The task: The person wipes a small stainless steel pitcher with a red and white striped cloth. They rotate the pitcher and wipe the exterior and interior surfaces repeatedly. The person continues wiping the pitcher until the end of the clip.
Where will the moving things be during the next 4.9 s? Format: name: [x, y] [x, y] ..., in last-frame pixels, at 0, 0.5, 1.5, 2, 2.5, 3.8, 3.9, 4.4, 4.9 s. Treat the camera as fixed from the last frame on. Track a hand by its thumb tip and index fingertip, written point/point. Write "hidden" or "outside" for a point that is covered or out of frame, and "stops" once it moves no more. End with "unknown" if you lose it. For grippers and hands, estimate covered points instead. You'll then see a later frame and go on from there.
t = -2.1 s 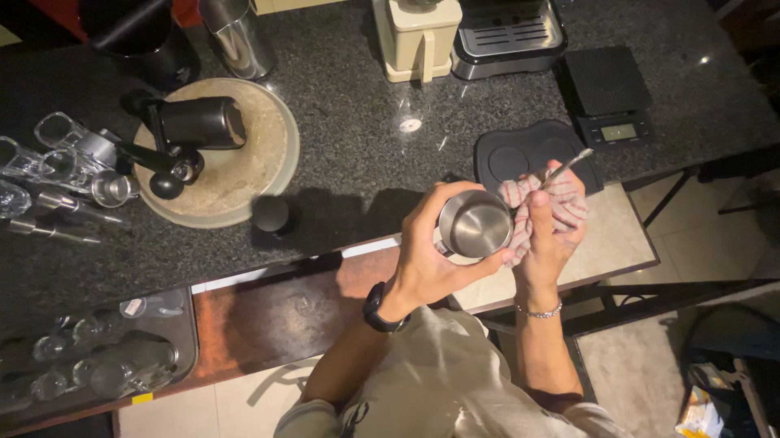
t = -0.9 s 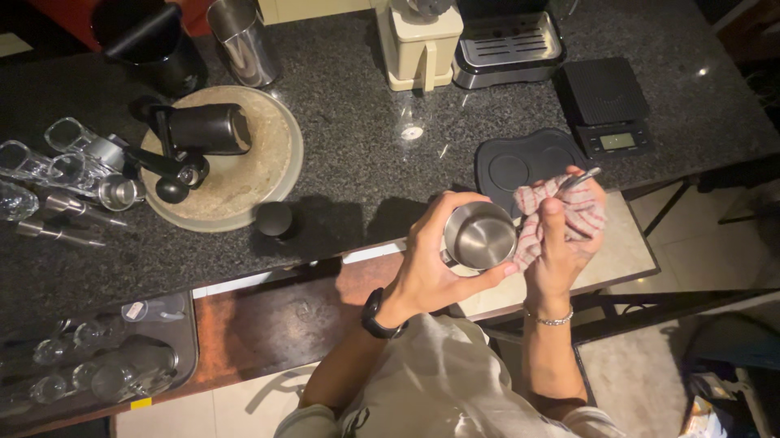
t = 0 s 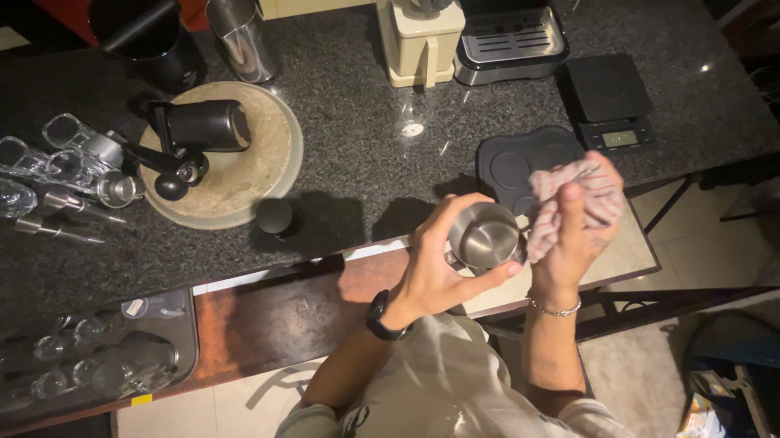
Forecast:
stainless steel gooseneck pitcher: [483, 237] [483, 235] [478, 234] [488, 231] [489, 235] [485, 228] [482, 225] [474, 215] [468, 208]
red and white striped cloth: [573, 201] [576, 191] [552, 200] [562, 196] [564, 198] [551, 204] [547, 203] [529, 223] [513, 222]
left hand: [514, 269]/[491, 204] [515, 263]/[487, 201] [513, 258]/[480, 196] [521, 257]/[488, 191] [522, 259]/[491, 194] [523, 262]/[477, 189] [522, 255]/[475, 186] [489, 224]/[464, 179] [499, 231]/[461, 181]
right hand: [570, 189]/[590, 159] [617, 210]/[614, 152] [533, 193]/[575, 176] [544, 185]/[581, 170] [552, 184]/[586, 168] [531, 207]/[573, 178] [530, 216]/[568, 184] [542, 262]/[547, 198] [531, 242]/[517, 196]

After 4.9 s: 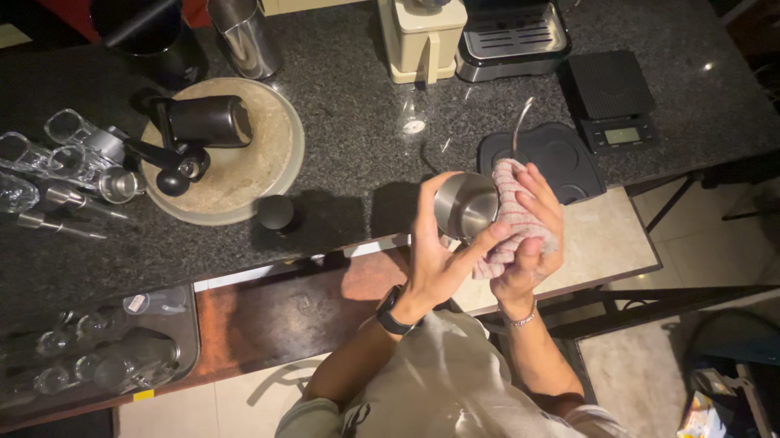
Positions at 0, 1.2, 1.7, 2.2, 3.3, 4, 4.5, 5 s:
stainless steel gooseneck pitcher: [469, 207] [472, 196] [466, 190] [472, 190] [464, 179] [467, 179] [456, 180] [485, 195]
red and white striped cloth: [514, 221] [516, 231] [502, 232] [515, 232] [508, 195] [514, 191] [498, 206] [535, 199]
left hand: [500, 231]/[462, 180] [480, 203]/[448, 165] [450, 196]/[429, 167] [448, 191]/[439, 169] [431, 159]/[449, 167] [467, 183]/[456, 156] [479, 207]/[443, 149] [489, 249]/[469, 153]
right hand: [532, 241]/[519, 195] [504, 237]/[535, 204] [508, 235]/[523, 197] [510, 249]/[528, 206] [491, 216]/[507, 173] [501, 198]/[519, 166] [476, 222]/[499, 188] [538, 205]/[537, 162]

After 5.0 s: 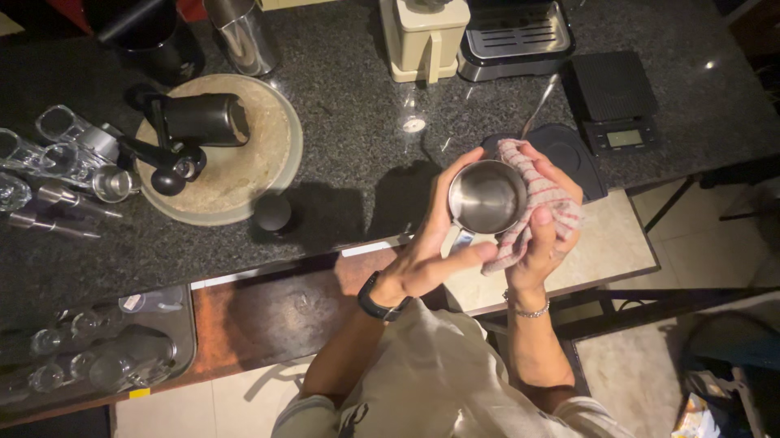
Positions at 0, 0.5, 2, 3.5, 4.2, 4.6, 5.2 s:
stainless steel gooseneck pitcher: [487, 197] [488, 195] [471, 241] [572, 236] [580, 244] [577, 233] [515, 199]
red and white striped cloth: [539, 202] [535, 210] [499, 273] [608, 270] [610, 277] [618, 258] [544, 231]
left hand: [490, 252]/[471, 154] [478, 223]/[474, 158] [458, 244]/[454, 210] [563, 239]/[547, 207] [568, 240]/[559, 215] [569, 221]/[565, 199] [492, 197]/[490, 173]
right hand: [542, 208]/[541, 164] [540, 224]/[546, 177] [468, 290]/[500, 255] [589, 282]/[614, 237] [612, 286]/[629, 234] [619, 267]/[624, 218] [534, 248]/[554, 200]

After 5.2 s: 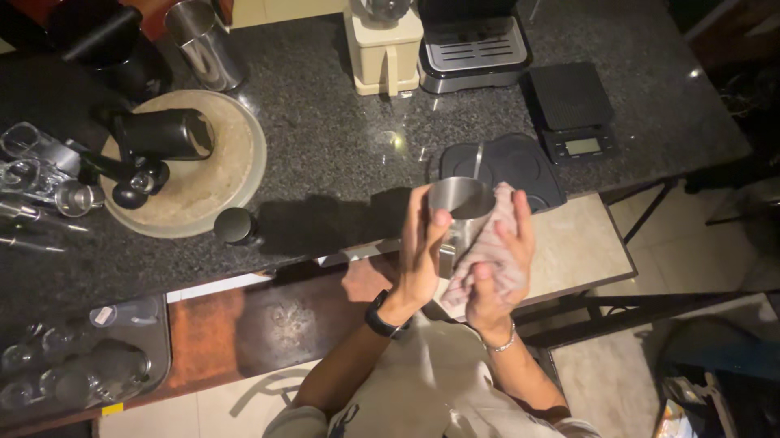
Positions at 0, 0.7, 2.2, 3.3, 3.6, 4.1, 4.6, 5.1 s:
stainless steel gooseneck pitcher: [462, 217] [469, 216] [500, 226] [481, 224] [479, 231] [499, 227] [508, 220] [541, 219]
red and white striped cloth: [489, 249] [511, 230] [549, 217] [484, 177] [485, 183] [467, 178] [479, 175] [503, 202]
left hand: [439, 215]/[442, 190] [445, 207]/[458, 182] [486, 249]/[497, 175] [449, 234]/[438, 171] [443, 243]/[446, 197] [455, 218]/[435, 218] [468, 212]/[455, 181] [497, 236]/[481, 204]
right hand: [478, 266]/[498, 218] [510, 242]/[513, 191] [567, 212]/[576, 169] [501, 254]/[530, 191] [498, 262]/[545, 182] [528, 256]/[499, 200] [521, 257]/[520, 184] [565, 243]/[543, 183]

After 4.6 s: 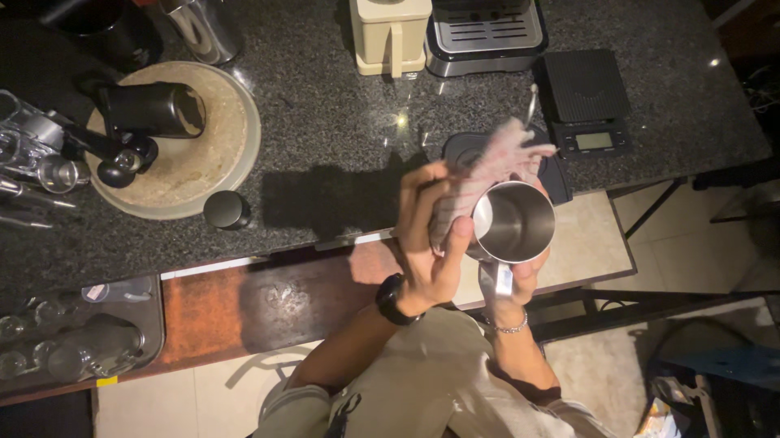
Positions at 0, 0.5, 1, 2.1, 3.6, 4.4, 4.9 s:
stainless steel gooseneck pitcher: [511, 223] [547, 222] [523, 214] [518, 221] [514, 218] [528, 211] [528, 191]
red and white striped cloth: [481, 176] [507, 207] [482, 197] [475, 200] [472, 200] [493, 205] [510, 238]
left hand: [468, 216]/[455, 182] [498, 243]/[483, 209] [488, 218]/[482, 180] [476, 222]/[471, 185] [475, 219]/[468, 177] [488, 235]/[479, 179] [510, 278]/[498, 212]
right hand: [523, 265]/[527, 184] [571, 251]/[551, 183] [544, 252]/[532, 187] [541, 259]/[530, 193] [533, 251]/[523, 188] [546, 232]/[528, 182] [534, 228]/[535, 169]

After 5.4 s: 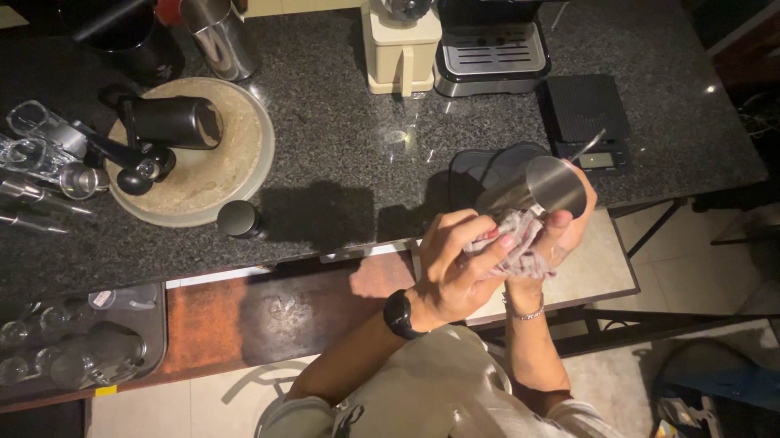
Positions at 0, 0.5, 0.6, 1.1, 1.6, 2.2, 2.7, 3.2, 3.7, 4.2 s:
red and white striped cloth: [514, 243] [505, 234] [503, 233] [496, 234] [503, 241] [498, 237] [495, 237] [494, 237] [492, 238] [472, 203]
left hand: [515, 257]/[511, 235] [506, 249]/[502, 221] [502, 248]/[502, 223] [505, 243]/[500, 217] [507, 251]/[504, 226] [509, 250]/[508, 223] [502, 244]/[502, 222] [500, 244]/[502, 221] [497, 244]/[498, 222] [477, 205]/[461, 180]
right hand: [564, 219]/[562, 173] [528, 209]/[543, 172] [535, 215]/[547, 171] [534, 215]/[555, 168] [540, 222]/[553, 171] [537, 219]/[553, 170] [533, 217]/[556, 169] [540, 211]/[556, 167] [539, 211]/[553, 167] [580, 211]/[553, 162]

